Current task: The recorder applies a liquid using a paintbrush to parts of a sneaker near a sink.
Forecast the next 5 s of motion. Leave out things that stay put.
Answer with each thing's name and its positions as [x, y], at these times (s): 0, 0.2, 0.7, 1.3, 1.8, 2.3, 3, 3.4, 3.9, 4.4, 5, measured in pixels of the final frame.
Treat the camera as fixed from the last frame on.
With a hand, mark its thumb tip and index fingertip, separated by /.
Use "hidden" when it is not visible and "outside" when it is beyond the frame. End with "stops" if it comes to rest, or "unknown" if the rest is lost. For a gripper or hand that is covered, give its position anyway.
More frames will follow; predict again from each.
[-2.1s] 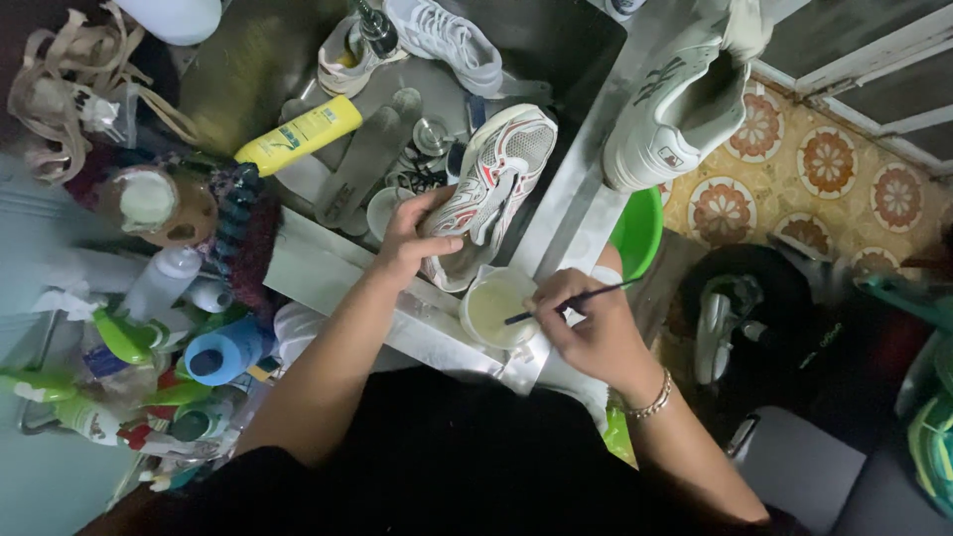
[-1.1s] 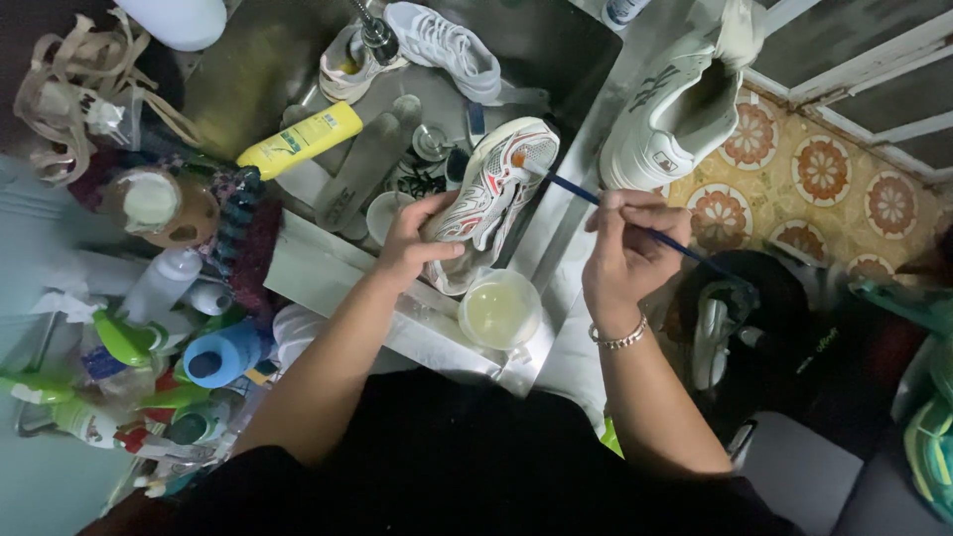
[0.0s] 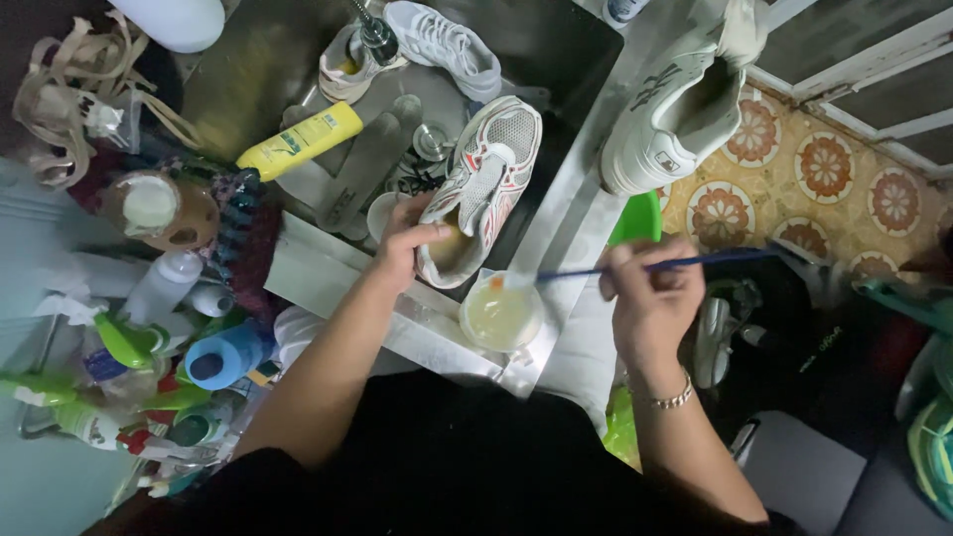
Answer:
blue-handled paintbrush: [633, 268] [644, 212] [628, 198] [587, 295] [561, 301] [633, 259] [610, 182] [587, 199] [572, 207] stops
white mesh sneaker with red accents: [479, 189] [480, 192] [481, 193] [459, 170] [448, 173] [448, 172] [454, 178] [424, 149] [470, 132] [500, 117] [500, 117]
white mesh sneaker with red accents and bright yellow inner heel: [354, 58] [354, 58] [354, 58] [354, 58] [354, 58] [354, 58] [354, 58] [354, 58] [354, 58] [339, 70] [360, 81]
left hand: [440, 231]/[452, 199] [439, 234]/[457, 203] [440, 236]/[458, 204] [415, 212]/[423, 203] [453, 232]/[424, 171] [443, 234]/[431, 176] [446, 234]/[433, 180] [423, 191]/[426, 172] [457, 149]/[465, 154] [324, 87]/[309, 83] [353, 98]/[347, 89]
right hand: [612, 253]/[638, 260] [651, 195]/[670, 210] [627, 182]/[646, 201] [569, 295]/[590, 296] [537, 302]/[550, 303] [643, 240]/[662, 254] [608, 164]/[628, 180] [590, 194]/[608, 204] [559, 203]/[574, 206] [566, 209]/[582, 214] [566, 213]/[581, 214]

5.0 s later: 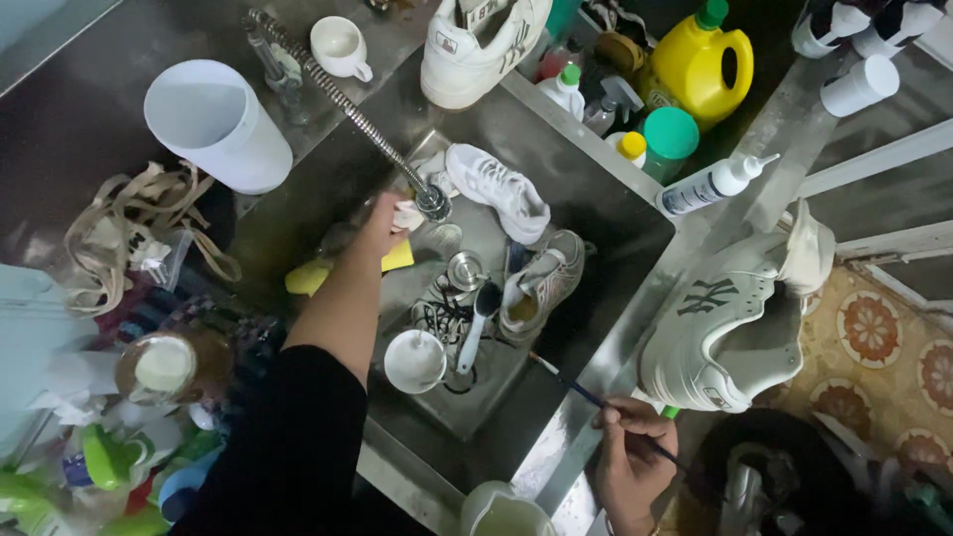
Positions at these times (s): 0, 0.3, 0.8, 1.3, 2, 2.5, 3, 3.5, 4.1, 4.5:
blue-handled paintbrush: [610, 409] [615, 411] [616, 411] [637, 409] outside outside outside outside stops
white mesh sneaker with red accents and bright yellow inner heel: [417, 203] [415, 215] [406, 315] [443, 341] [493, 436] [504, 442] [508, 457] [515, 485] [512, 498] [510, 486]
left hand: [406, 211]/[401, 199] [405, 199]/[413, 207] [375, 314]/[375, 316] [375, 386]/[378, 345] [407, 443]/[416, 379] [422, 432]/[432, 380] [449, 445]/[438, 377] [464, 466]/[453, 396] [470, 470]/[453, 399] [465, 461]/[451, 400]
right hand: [609, 414]/[627, 423] [604, 407]/[621, 416] [609, 406]/[627, 416] [630, 400]/[649, 414] outside outside outside outside outside outside

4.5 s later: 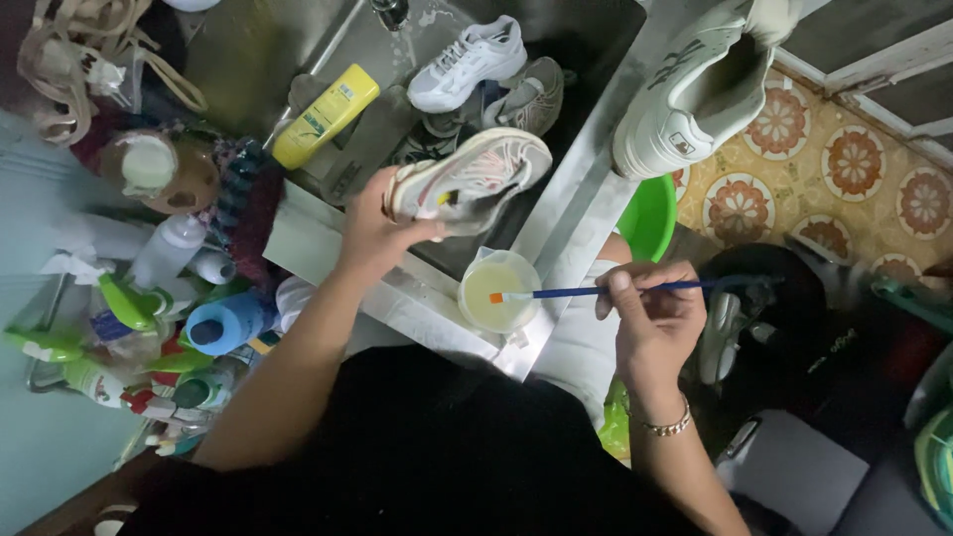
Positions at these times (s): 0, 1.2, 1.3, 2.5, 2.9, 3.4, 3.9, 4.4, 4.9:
blue-handled paintbrush: [634, 289] [655, 209] [657, 213] [569, 310] [636, 268] [543, 191] [547, 195] [567, 308] [614, 281]
left hand: [442, 229]/[424, 178] [416, 218]/[418, 164] [416, 220]/[418, 163] [412, 209]/[416, 164] [411, 206]/[417, 166] [410, 206]/[414, 165] [410, 206]/[418, 166] [415, 207]/[424, 164] [404, 198]/[423, 165]
right hand: [622, 277]/[645, 282] [655, 191]/[672, 208] [653, 194]/[670, 210] [530, 320]/[540, 320] [646, 252]/[665, 268] [542, 179]/[563, 183] [538, 184]/[559, 190] [547, 301]/[561, 305] [600, 270]/[625, 275]

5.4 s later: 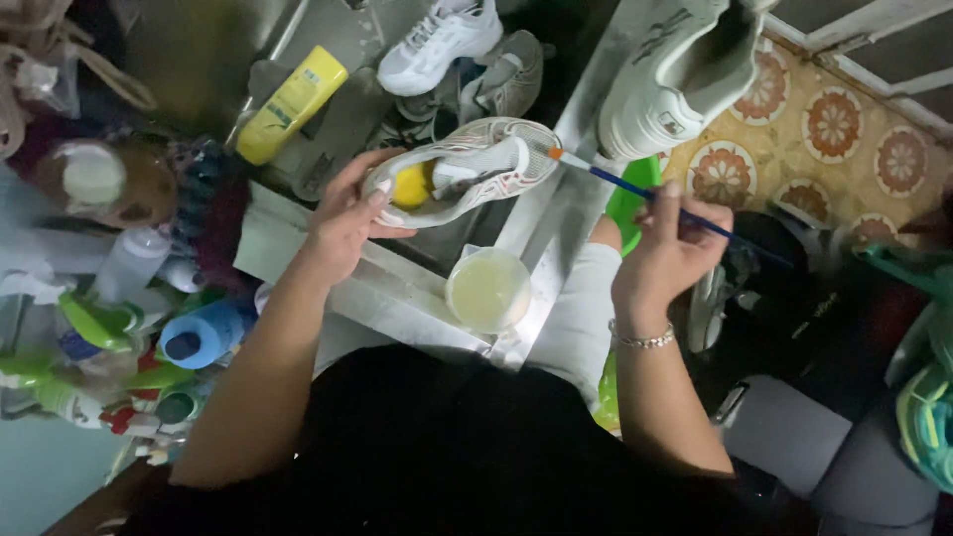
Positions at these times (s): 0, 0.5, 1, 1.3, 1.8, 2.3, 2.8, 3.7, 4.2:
blue-handled paintbrush: [667, 207] [649, 219] [667, 274] [563, 299] [665, 210] [650, 212] [637, 288] [659, 201] [664, 211]
right hand: [677, 186]/[685, 205] [639, 197]/[661, 216] [667, 243]/[694, 262] [525, 303]/[537, 300] [661, 189]/[683, 204] [635, 192]/[661, 207] [598, 276]/[624, 282] [656, 181]/[673, 198] [649, 189]/[671, 206]

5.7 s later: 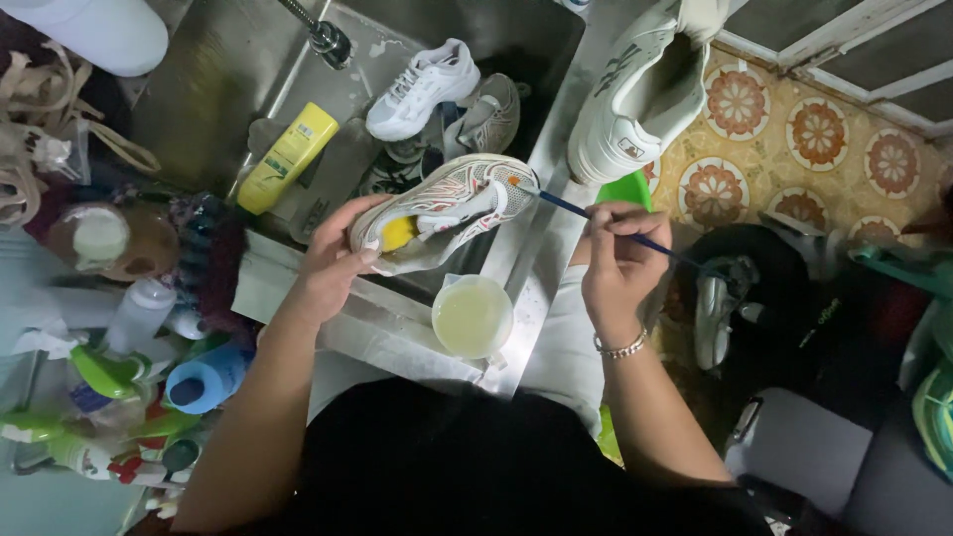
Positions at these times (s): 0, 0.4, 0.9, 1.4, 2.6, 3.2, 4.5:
blue-handled paintbrush: [610, 226] [624, 242] [514, 323] [646, 233] [516, 328] [622, 233] [571, 294]
right hand: [599, 217]/[619, 226] [603, 232]/[622, 242] [507, 332]/[513, 330] [643, 219]/[662, 230] [501, 335]/[504, 333] [618, 215]/[639, 228] [524, 306]/[544, 303]

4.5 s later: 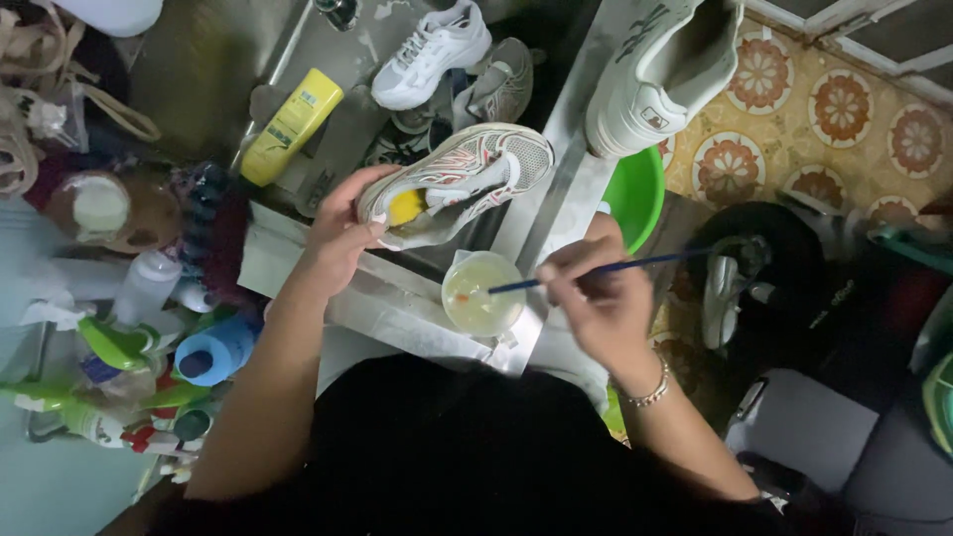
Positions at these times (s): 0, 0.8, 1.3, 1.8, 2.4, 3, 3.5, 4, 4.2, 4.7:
blue-handled paintbrush: [588, 271] [637, 226] [638, 234] [543, 308] [642, 192] [657, 271] [581, 283] [638, 224] [617, 231] [649, 267]
right hand: [538, 283]/[559, 280] [616, 201]/[637, 218] [613, 215]/[635, 228] [508, 306]/[518, 301] [643, 171]/[661, 189] [634, 246]/[668, 258] [530, 295]/[550, 294] [631, 211]/[651, 228] [613, 229]/[632, 242] [619, 247]/[639, 260]

